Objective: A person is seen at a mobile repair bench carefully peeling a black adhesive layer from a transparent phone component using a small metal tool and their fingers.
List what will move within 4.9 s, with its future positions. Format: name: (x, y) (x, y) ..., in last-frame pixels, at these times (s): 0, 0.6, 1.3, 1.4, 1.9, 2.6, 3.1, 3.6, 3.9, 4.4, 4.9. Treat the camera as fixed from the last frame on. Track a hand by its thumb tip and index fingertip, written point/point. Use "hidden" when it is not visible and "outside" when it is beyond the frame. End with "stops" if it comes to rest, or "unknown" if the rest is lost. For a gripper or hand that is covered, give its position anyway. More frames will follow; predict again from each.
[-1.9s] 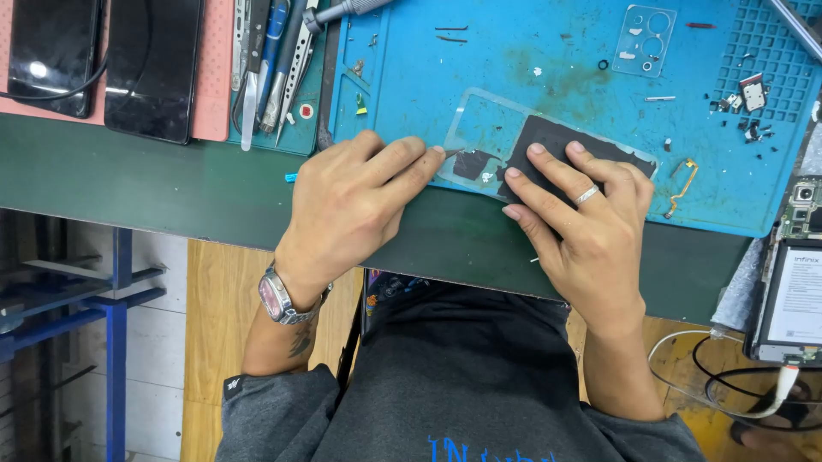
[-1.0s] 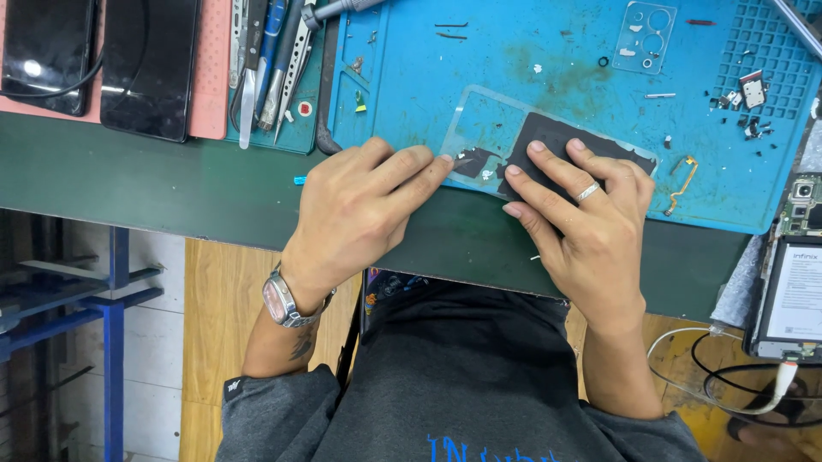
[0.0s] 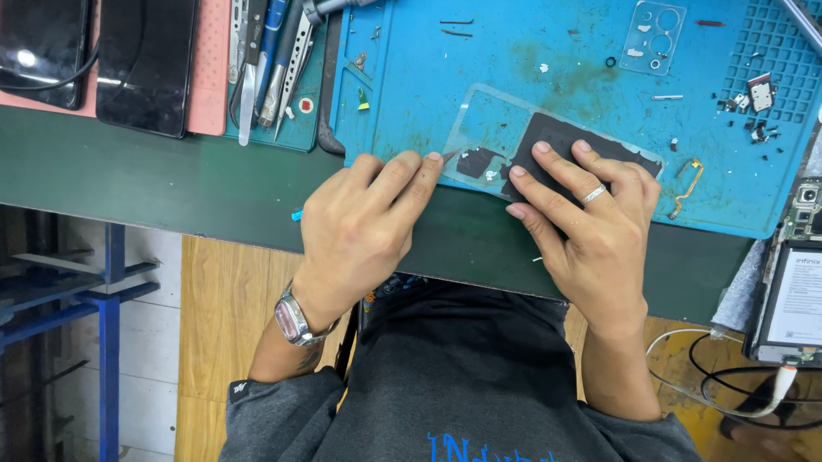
transparent phone back cover with black adhesive layer: (555, 154) (555, 155) (555, 155) (554, 155) (553, 156) (553, 158) (554, 158) (553, 159) (553, 157) (552, 158) (574, 156)
blue-handled craft knife: (376, 185) (382, 190) (384, 194) (383, 194) (388, 207) (393, 211) (394, 209) (393, 202) (390, 200) (400, 202) (385, 195)
left hand: (411, 169)/(434, 158) (415, 175)/(440, 164) (420, 179)/(440, 165) (416, 176)/(438, 165) (421, 186)/(438, 169) (424, 193)/(444, 171) (427, 190)/(445, 169) (414, 183)/(435, 165) (417, 183)/(443, 162) (436, 187)/(457, 168) (418, 184)/(444, 156)
right hand: (513, 202)/(517, 175) (512, 202)/(516, 175) (512, 201)/(515, 176) (512, 202)/(516, 175) (508, 204)/(516, 175) (505, 203)/(513, 175) (504, 199)/(514, 174) (505, 203)/(516, 176) (505, 201)/(516, 174) (504, 201)/(514, 174) (520, 199)/(534, 168)

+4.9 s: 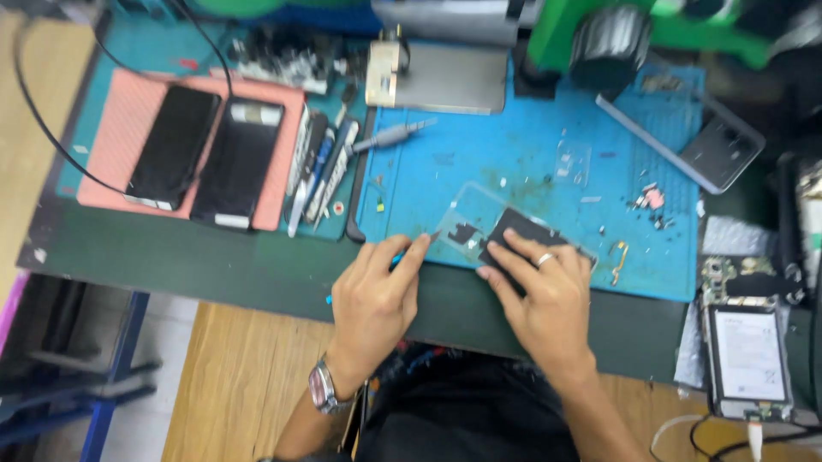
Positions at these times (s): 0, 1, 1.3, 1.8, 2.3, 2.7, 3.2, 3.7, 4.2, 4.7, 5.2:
transparent phone back cover with black adhesive layer: (516, 239) (484, 270) (492, 262) (490, 261) (489, 261) (487, 261) (487, 262) (494, 275) stops
blue-handled craft knife: (388, 266) (382, 254) (379, 258) (379, 255) (377, 259) (379, 264) (381, 266) (387, 278) (389, 286) stops
left hand: (411, 258)/(427, 239) (405, 247)/(423, 237) (400, 248)/(418, 239) (401, 246)/(421, 237) (399, 249)/(417, 238) (406, 251)/(420, 241) (407, 252)/(421, 244) (414, 264)/(429, 254) (413, 273)/(427, 262) stops
right hand: (485, 270)/(490, 248) (449, 311)/(458, 261) (456, 298)/(462, 255) (455, 295)/(459, 256) (454, 295)/(458, 256) (455, 295)/(457, 258) (454, 295)/(457, 258) (468, 300)/(461, 273) (469, 304)/(461, 280) stops

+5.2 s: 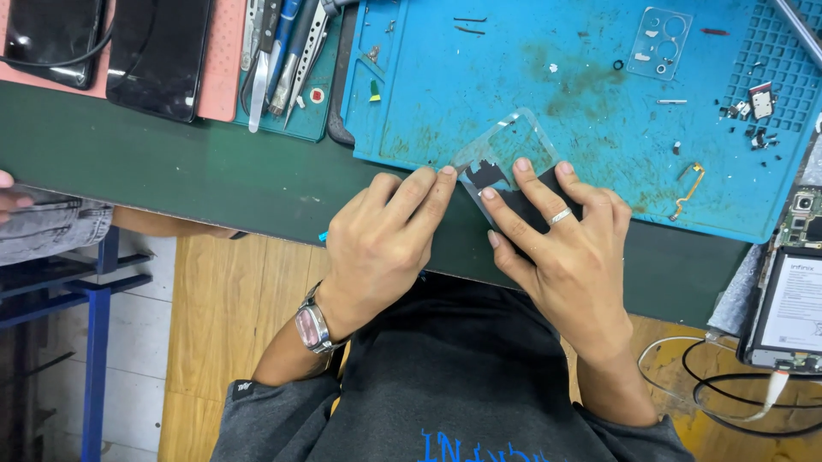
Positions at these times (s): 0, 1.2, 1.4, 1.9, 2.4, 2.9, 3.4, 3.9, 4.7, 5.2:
transparent phone back cover with black adhesive layer: (529, 200) (527, 200) (528, 200) (528, 200) (528, 200) (527, 199) (527, 199) (544, 173) (547, 176) (639, 131)
blue-handled craft knife: (394, 200) (403, 203) (400, 205) (396, 210) (397, 205) (403, 209) (411, 211) (415, 224) (420, 212) (450, 235)
left hand: (431, 185)/(449, 169) (442, 191)/(460, 175) (431, 194)/(454, 177) (426, 195)/(449, 175) (425, 192)/(448, 173) (435, 196)/(455, 178) (443, 201)/(463, 183) (440, 213)/(464, 201) (458, 202)/(472, 194) (478, 240)/(487, 215)
right hand: (492, 225)/(485, 198) (493, 226)/(486, 198) (492, 227)/(485, 197) (493, 226)/(486, 198) (493, 226)/(486, 198) (491, 226)/(485, 197) (491, 227)/(485, 197) (481, 243)/(520, 165) (631, 190)/(630, 222) (643, 149)/(661, 144)

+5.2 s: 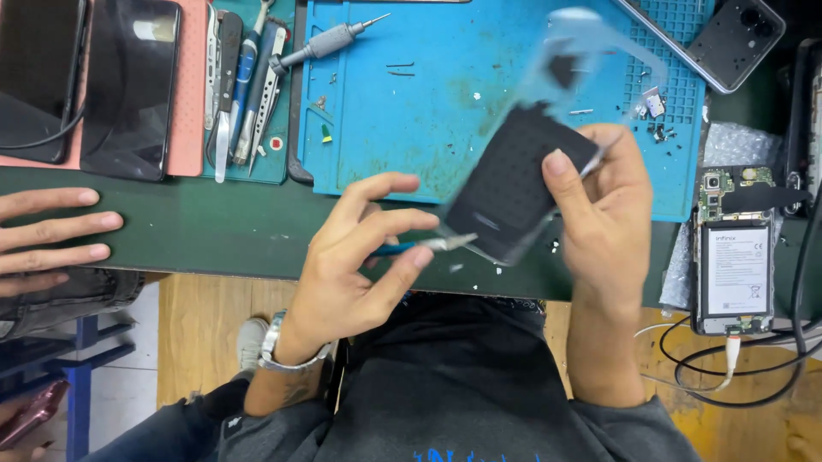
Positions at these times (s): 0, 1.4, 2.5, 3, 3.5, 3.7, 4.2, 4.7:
transparent phone back cover with black adhesive layer: (550, 141) (485, 183) (475, 182) (476, 181) (474, 182) (473, 182) (495, 179) (500, 157)
blue-handled craft knife: (401, 249) (331, 148) (329, 236) (335, 239) (338, 239) (341, 239) (324, 231) (340, 197)
left hand: (425, 250)/(430, 228) (364, 154)/(374, 142) (355, 216)/(364, 198) (363, 220)/(365, 198) (365, 218)/(370, 194) (367, 219)/(371, 193) (352, 217)/(370, 215) (381, 199)/(392, 203)
right hand: (555, 155)/(571, 150) (471, 232)/(497, 149) (428, 208)/(408, 185) (429, 205)/(407, 187) (429, 208)/(408, 188) (429, 207)/(413, 193) (464, 217)/(440, 208) (429, 221)/(442, 196)

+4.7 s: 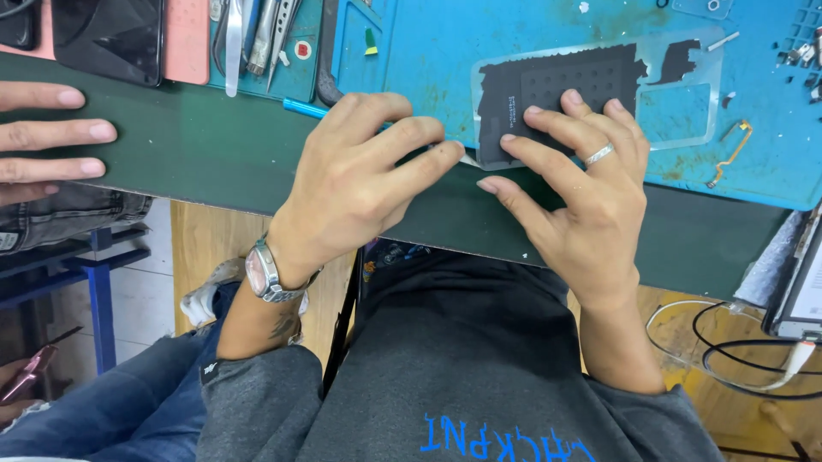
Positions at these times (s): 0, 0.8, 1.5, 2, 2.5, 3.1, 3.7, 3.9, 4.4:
transparent phone back cover with black adhesive layer: (597, 100) (596, 96) (596, 98) (596, 97) (597, 97) (599, 125) (580, 157) stops
blue-handled craft knife: (383, 135) (386, 132) (384, 131) (380, 133) (383, 134) (366, 131) (369, 128) stops
left hand: (438, 144)/(448, 149) (445, 144)/(453, 142) (441, 140)/(452, 142) (443, 142)/(446, 143) (439, 145)/(450, 143) (423, 141)/(434, 132) (435, 124)/(441, 125) (435, 125)/(441, 124) (436, 123)/(443, 118)
right hand: (485, 174)/(506, 144) (494, 157)/(506, 142) (495, 161)/(506, 143) (494, 160)/(506, 143) (495, 161)/(506, 143) (486, 160)/(507, 140) (496, 158)/(498, 128) stops

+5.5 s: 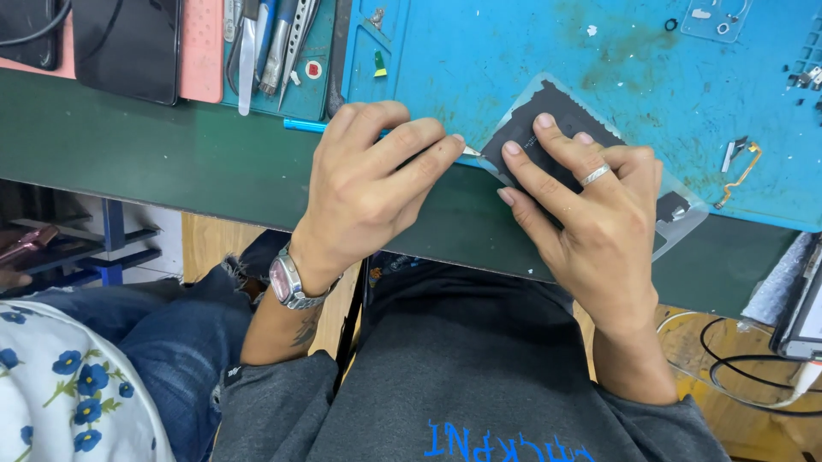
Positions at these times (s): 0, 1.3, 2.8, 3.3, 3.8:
transparent phone back cover with black adhesive layer: (592, 175) (590, 176) (593, 183) (595, 183) (613, 175)
blue-handled craft knife: (384, 139) (389, 123) (409, 130) (399, 134) (410, 157)
left hand: (448, 146)/(453, 144) (445, 131)/(456, 137) (458, 131)/(482, 134) (476, 131)/(485, 118) (464, 142)/(459, 133)
right hand: (505, 181)/(508, 150) (507, 180)/(508, 154) (504, 185)/(511, 161) (511, 205)/(529, 158) (551, 208)/(527, 184)

